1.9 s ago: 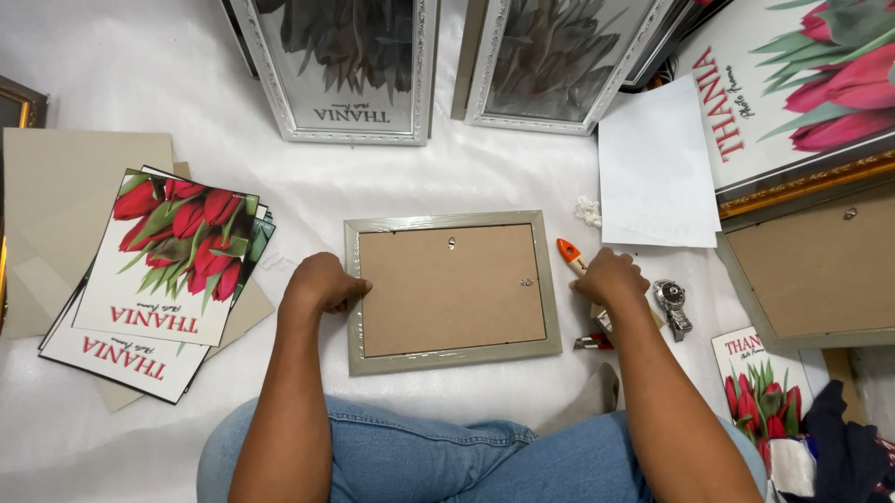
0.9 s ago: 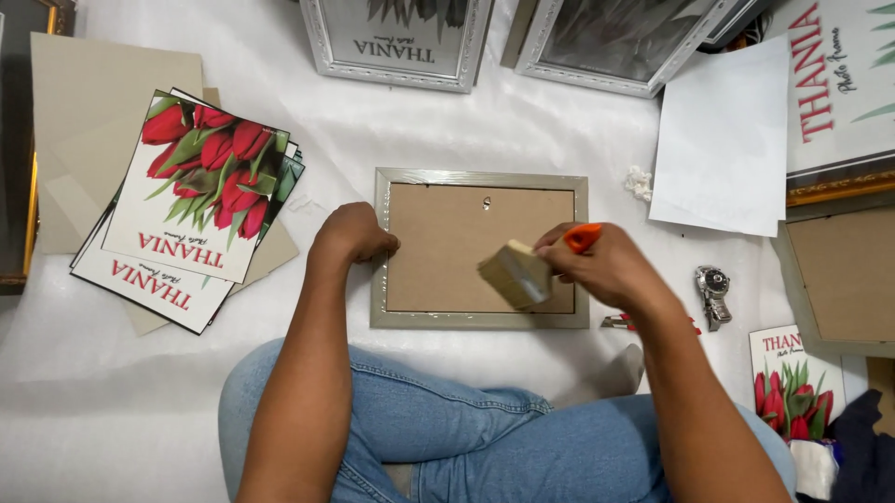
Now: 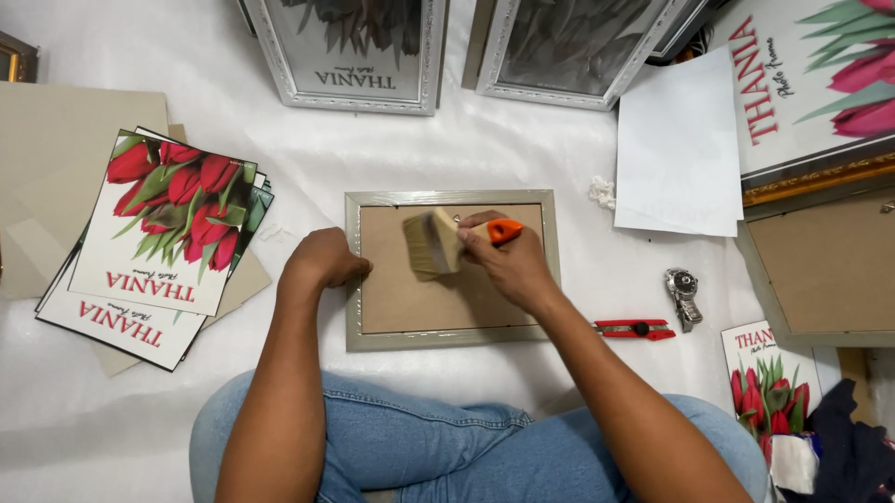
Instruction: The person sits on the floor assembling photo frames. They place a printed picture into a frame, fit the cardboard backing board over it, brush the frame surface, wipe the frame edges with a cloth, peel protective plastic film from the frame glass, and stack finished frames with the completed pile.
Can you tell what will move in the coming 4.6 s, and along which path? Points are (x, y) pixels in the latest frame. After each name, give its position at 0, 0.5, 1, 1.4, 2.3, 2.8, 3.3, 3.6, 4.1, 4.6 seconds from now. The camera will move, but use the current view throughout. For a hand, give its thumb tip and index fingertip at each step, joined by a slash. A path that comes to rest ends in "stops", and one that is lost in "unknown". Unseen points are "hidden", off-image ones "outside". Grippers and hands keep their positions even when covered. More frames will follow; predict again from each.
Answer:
white ornate photo frame with red tulip print: (452, 270) (453, 269) (453, 269) (454, 272) (482, 239) (491, 249) (496, 247) (490, 221) (424, 230) (391, 234)
paintbrush with orange-tipped handle: (454, 239) (607, 205) (651, 305) stops
small crumpled white cloth: (601, 193) (601, 193) (601, 193) (601, 193) (601, 193) (601, 193) (601, 193) (601, 193) (595, 192) (497, 225)
left hand: (368, 273)/(344, 263) (365, 279)/(344, 266) (366, 275)/(343, 270) (363, 267)/(341, 280) (367, 239)/(356, 232) (403, 249)/(389, 237) (436, 230)/(406, 212) (566, 318)/(487, 160) (440, 324)/(423, 174) (405, 319)/(388, 175)
right hand: (463, 233)/(464, 223) (593, 227)/(596, 218) (572, 269)/(582, 240) (535, 267)/(557, 263) (593, 228)/(593, 220) (612, 208)/(586, 188) (607, 208)/(578, 191) (535, 258)/(500, 232) (588, 216)/(601, 184) (494, 236)/(491, 230)

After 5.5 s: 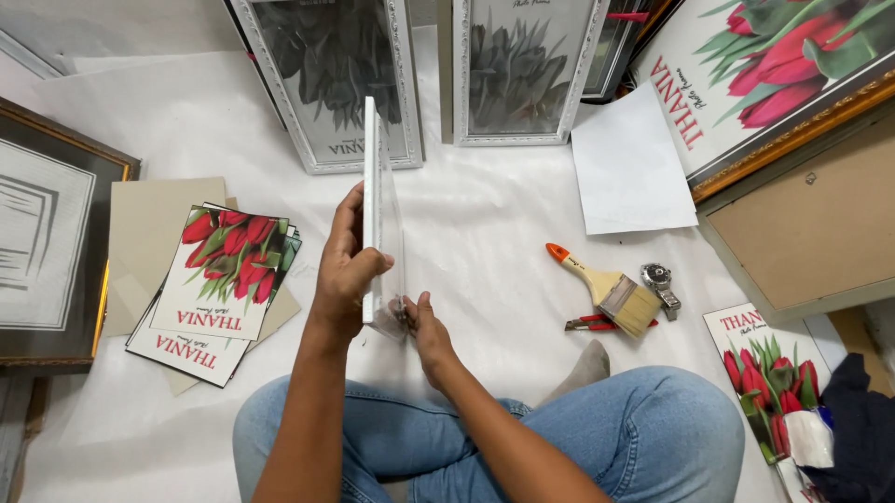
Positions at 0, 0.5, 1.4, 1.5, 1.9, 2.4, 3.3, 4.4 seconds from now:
white ornate photo frame with red tulip print: (380, 221) (380, 210) (362, 213) (362, 212) (357, 210) (349, 214) stops
small crumpled white cloth: (401, 309) (398, 271) (399, 198) (405, 208) (405, 301) (403, 332) (365, 117) (371, 297)
left hand: (388, 267)/(372, 184) (381, 265)/(372, 177) (359, 269)/(355, 175) (360, 270)/(356, 175) (363, 268)/(350, 182) (353, 269)/(346, 180) (366, 257)/(352, 184) (346, 266)/(343, 185)
right hand: (428, 287)/(400, 292) (418, 264)/(397, 264) (423, 186)/(398, 193) (424, 195)/(403, 203) (431, 292)/(415, 296) (407, 336)/(404, 335) (390, 154)/(358, 127) (401, 326)/(383, 301)

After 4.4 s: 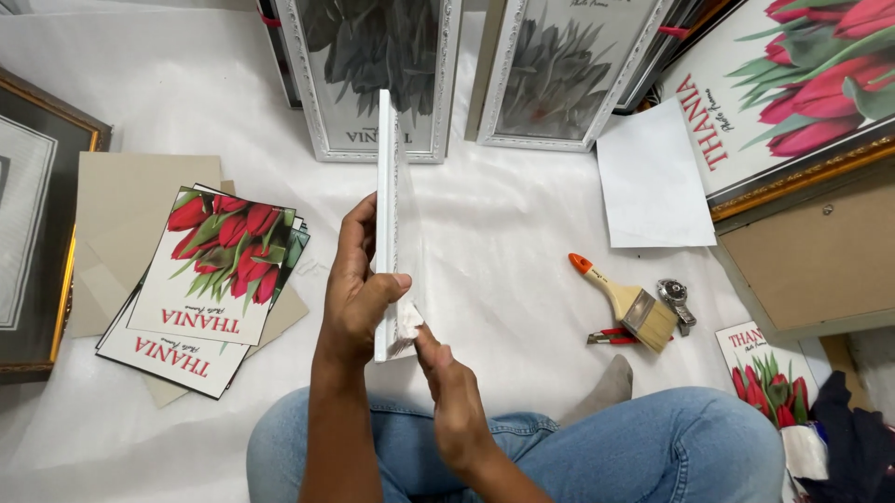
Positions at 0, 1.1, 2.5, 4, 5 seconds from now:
white ornate photo frame with red tulip print: (393, 228) (401, 228) (401, 232) (398, 226) (496, 240)
small crumpled white cloth: (408, 320) (413, 202) (415, 345) (416, 366) (481, 377)
left hand: (395, 289)/(388, 195) (422, 290)/(403, 194) (410, 284)/(397, 192) (405, 284)/(396, 190) (451, 266)/(412, 249)
right hand: (445, 355)/(413, 322) (429, 227)/(406, 209) (433, 398)/(409, 347) (426, 389)/(413, 363) (555, 298)/(560, 253)

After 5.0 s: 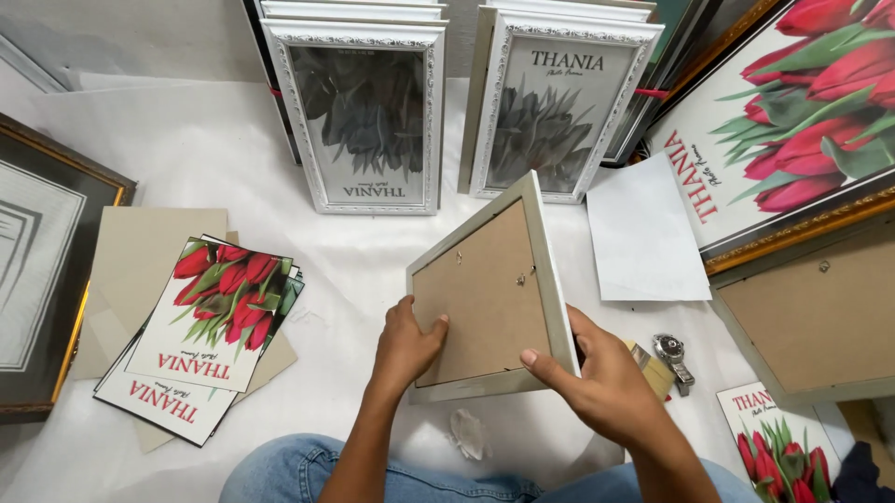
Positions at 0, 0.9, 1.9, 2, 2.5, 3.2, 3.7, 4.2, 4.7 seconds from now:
white ornate photo frame with red tulip print: (482, 296) (500, 312) (508, 303) (513, 299) (507, 299) (514, 434) (561, 337) (521, 347) (419, 315)
left hand: (441, 320)/(407, 301) (449, 326)/(401, 323) (427, 301)/(404, 307) (428, 300)/(407, 306) (452, 307)/(446, 314) (493, 354)/(490, 351) (382, 282)/(428, 284) (472, 448)/(462, 340) (367, 350)/(381, 324)
right hand: (531, 361)/(541, 312) (571, 310)/(598, 312) (607, 310)/(601, 281) (604, 309)/(602, 279) (623, 335)/(572, 277) (577, 492)/(559, 479) (686, 338)/(678, 311) (529, 356)/(512, 349) (462, 276)/(444, 214)

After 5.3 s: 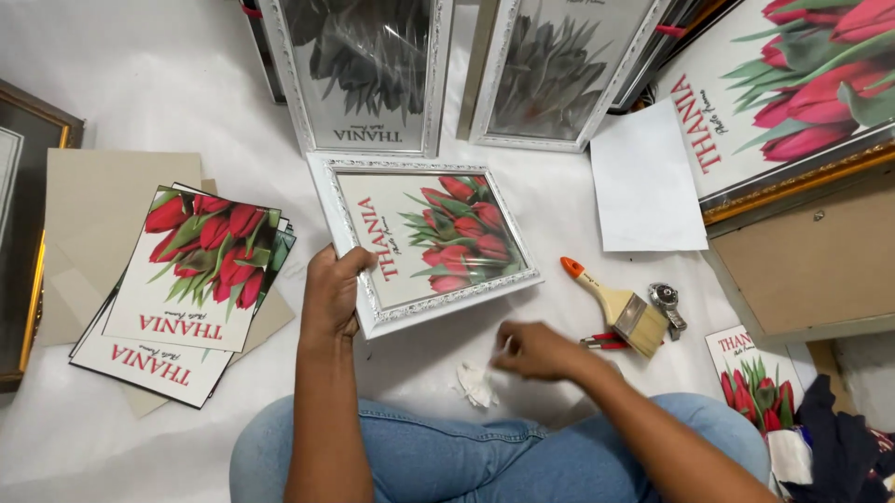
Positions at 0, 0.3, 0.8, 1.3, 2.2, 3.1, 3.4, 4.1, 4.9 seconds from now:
white ornate photo frame with red tulip print: (427, 240) (428, 239) (429, 238) (427, 244) (431, 236) (432, 236) (434, 232) (436, 240) (465, 146)
small crumpled white cloth: (477, 384) (453, 376) (458, 276) (424, 230) (480, 157) (435, 269) (395, 221) (507, 210) (535, 210)
left hand: (371, 264)/(369, 247) (377, 264)/(375, 245) (380, 268)/(380, 248) (381, 271)/(380, 251) (395, 264)/(394, 259) (388, 261)/(394, 262) (381, 229)/(388, 252) (388, 249)/(387, 242) (399, 234)/(463, 209)
right hand: (501, 365)/(509, 348) (466, 384)/(462, 380) (439, 320)/(456, 282) (419, 266)/(423, 233) (471, 154)/(483, 165) (441, 288)/(431, 273) (399, 239)/(376, 228) (492, 205)/(512, 204) (470, 214)/(494, 194)

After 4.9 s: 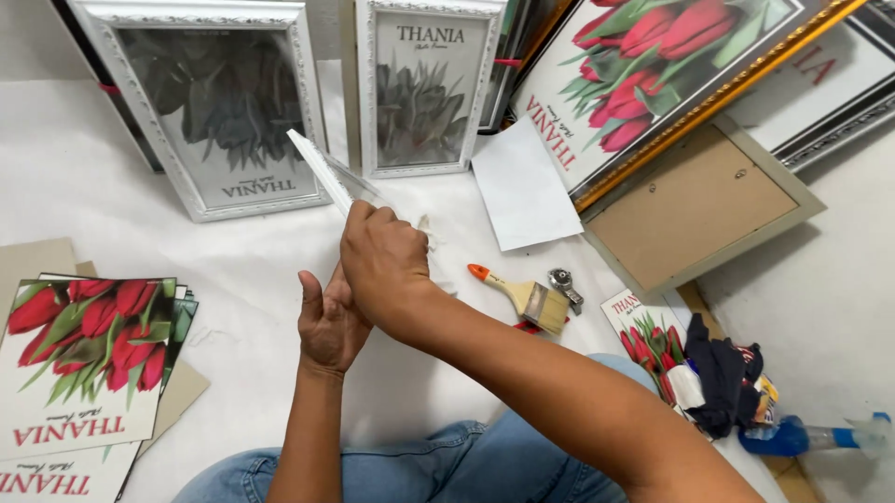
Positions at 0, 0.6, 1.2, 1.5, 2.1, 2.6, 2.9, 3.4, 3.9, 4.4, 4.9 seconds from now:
white ornate photo frame with red tulip print: (343, 189) (522, 200) (465, 276) (477, 362) (520, 365) (709, 246) (715, 249) (692, 234) (686, 221) (676, 217) (674, 219)
left hand: (299, 278)/(359, 245) (410, 276)/(393, 270) (403, 293)/(413, 283) (423, 320)/(432, 303) (404, 291)/(405, 293) (395, 284)/(389, 289) (404, 286)/(396, 293) (435, 307)/(430, 301) (457, 341)/(444, 313) (441, 360)/(433, 338) (459, 364)/(448, 339)
right hand: (362, 247)/(378, 224) (585, 218)/(589, 201) (558, 352)/(510, 262) (534, 393)/(524, 371) (585, 341)/(560, 344) (783, 250)/(789, 224) (771, 243)/(780, 225) (743, 228)/(746, 211) (733, 198)/(731, 190) (731, 184)/(740, 169) (728, 178)/(746, 159)

